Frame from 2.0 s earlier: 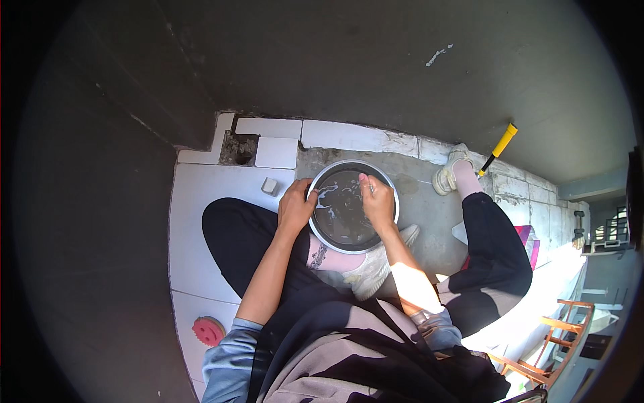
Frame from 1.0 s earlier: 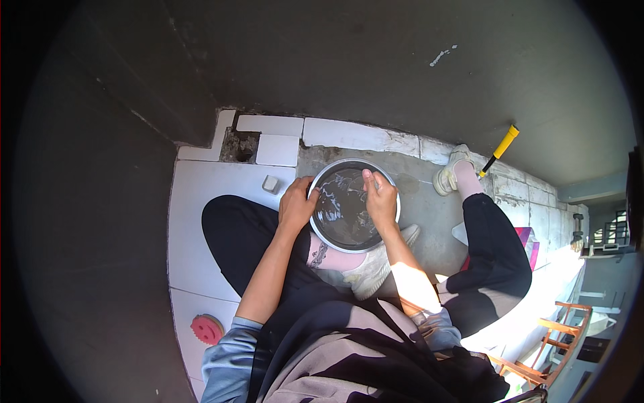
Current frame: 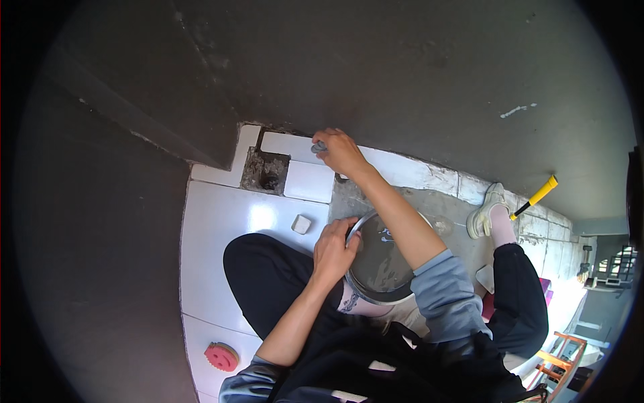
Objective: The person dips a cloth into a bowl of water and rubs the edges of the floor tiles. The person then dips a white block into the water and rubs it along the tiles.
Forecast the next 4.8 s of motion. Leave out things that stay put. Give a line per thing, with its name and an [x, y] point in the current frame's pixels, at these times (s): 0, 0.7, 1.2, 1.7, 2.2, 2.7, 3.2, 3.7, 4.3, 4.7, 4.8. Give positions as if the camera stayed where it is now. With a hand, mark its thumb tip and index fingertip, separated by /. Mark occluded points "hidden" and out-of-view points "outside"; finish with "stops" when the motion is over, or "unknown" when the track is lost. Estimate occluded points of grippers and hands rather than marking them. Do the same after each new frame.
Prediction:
small grey cloth: [319, 148] [336, 157] [319, 148] [335, 150] [346, 151] [375, 158] [367, 165] [335, 166] [346, 176] [350, 172] [353, 173]
right hand: [317, 157]/[313, 143] [346, 168]/[330, 168] [325, 160]/[317, 153] [342, 163]/[333, 149] [357, 166]/[343, 152] [388, 172]/[373, 158] [376, 172]/[367, 162] [345, 171]/[335, 165] [360, 182]/[345, 184] [363, 181]/[349, 185] [366, 180]/[352, 184]

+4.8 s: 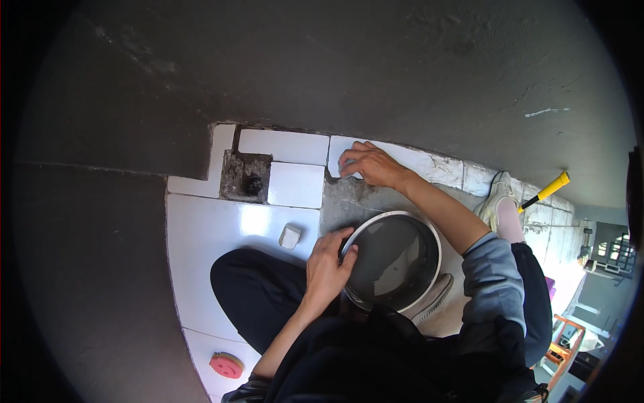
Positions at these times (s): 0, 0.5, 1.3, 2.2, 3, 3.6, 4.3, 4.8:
small grey cloth: [347, 166] [359, 166] [393, 170] [435, 169] [383, 244] [385, 239] [384, 244] [383, 246]
left hand: [354, 249]/[350, 233] [353, 249]/[349, 233] [353, 249]/[349, 232] [350, 241]/[344, 225] [345, 235]/[341, 220] stops
right hand: [362, 173]/[347, 179] [374, 176]/[358, 179] [406, 180]/[390, 182] [441, 180]/[428, 176] [384, 255]/[380, 240] [385, 250]/[379, 240] [384, 250]/[385, 246] [382, 250]/[386, 245]

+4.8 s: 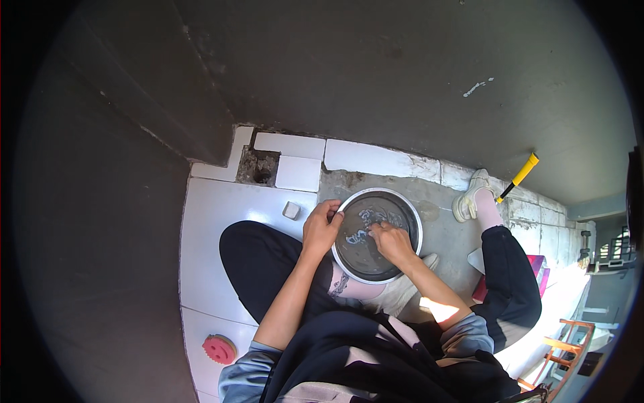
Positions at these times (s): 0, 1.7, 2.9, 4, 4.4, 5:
small grey cloth: [371, 231] [379, 225] [373, 193] [260, 140] [267, 138] [301, 143]
left hand: [340, 214]/[337, 204] [340, 214]/[337, 205] [342, 216]/[339, 206] [346, 236]/[343, 224] [348, 234]/[344, 222] [350, 225]/[345, 210]
right hand: [371, 234]/[375, 231] [366, 230]/[377, 230] [369, 188]/[367, 191] [262, 156]/[262, 146] [271, 153]/[270, 141] [304, 154]/[304, 147]

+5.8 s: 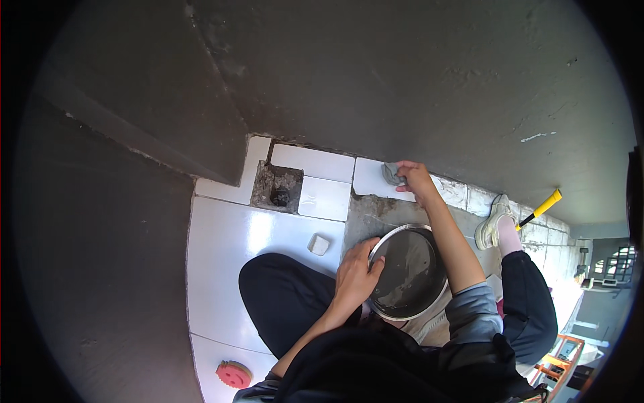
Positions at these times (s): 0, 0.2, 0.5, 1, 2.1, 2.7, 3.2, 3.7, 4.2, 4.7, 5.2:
small grey cloth: [392, 173] [364, 167] [351, 167] [405, 179] [310, 168] [358, 181] [353, 177] [350, 183] [358, 178] [354, 183] [354, 188]
right hand: [398, 173]/[390, 168] [371, 165]/[359, 159] [361, 176]/[351, 167] [410, 177]/[402, 173] [324, 175]/[309, 171] [375, 187]/[362, 188] [361, 180]/[351, 170] [367, 191]/[352, 188] [368, 187]/[358, 183] [367, 196]/[355, 193] [373, 197]/[358, 201]

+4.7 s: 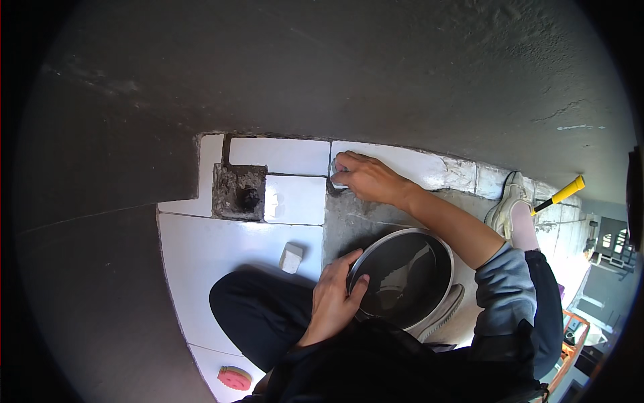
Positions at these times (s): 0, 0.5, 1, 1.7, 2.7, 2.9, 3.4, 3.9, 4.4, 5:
small grey cloth: [336, 169] [336, 176] [357, 170] [371, 160] [330, 151] [345, 151] [404, 156] [444, 162] [482, 174] [391, 270]
left hand: [366, 278]/[358, 255] [366, 277]/[358, 255] [366, 277]/[358, 255] [365, 277]/[357, 254] [364, 276]/[356, 253] [364, 276]/[356, 253] [360, 273]/[352, 251] [357, 267]/[348, 246] [353, 256]/[345, 235] [344, 247]/[342, 230]
right hand: [353, 184]/[338, 182] [361, 185]/[341, 191] [377, 183]/[360, 188] [377, 173]/[366, 167] [346, 168]/[331, 152] [362, 171]/[350, 149] [414, 176]/[405, 154] [451, 182]/[442, 159] [485, 178]/[485, 169] [392, 277]/[394, 267]

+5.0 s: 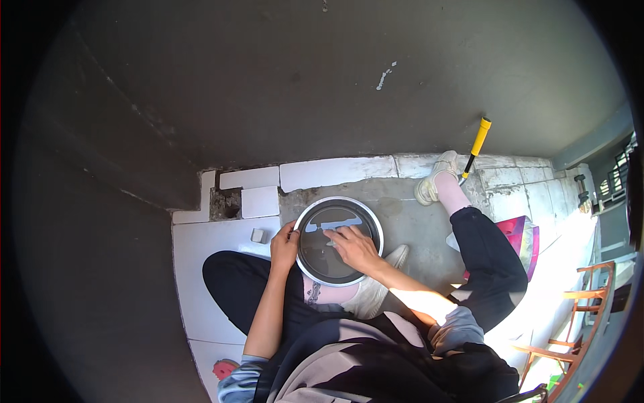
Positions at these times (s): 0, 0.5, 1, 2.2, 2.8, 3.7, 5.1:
small grey cloth: [333, 241] [337, 237] [338, 235] stops
right hand: [336, 247]/[334, 238] [337, 243]/[337, 233] [341, 245]/[336, 236] [343, 235]/[337, 231] [334, 228]/[341, 226] [333, 228]/[340, 226] [342, 238]/[338, 235]

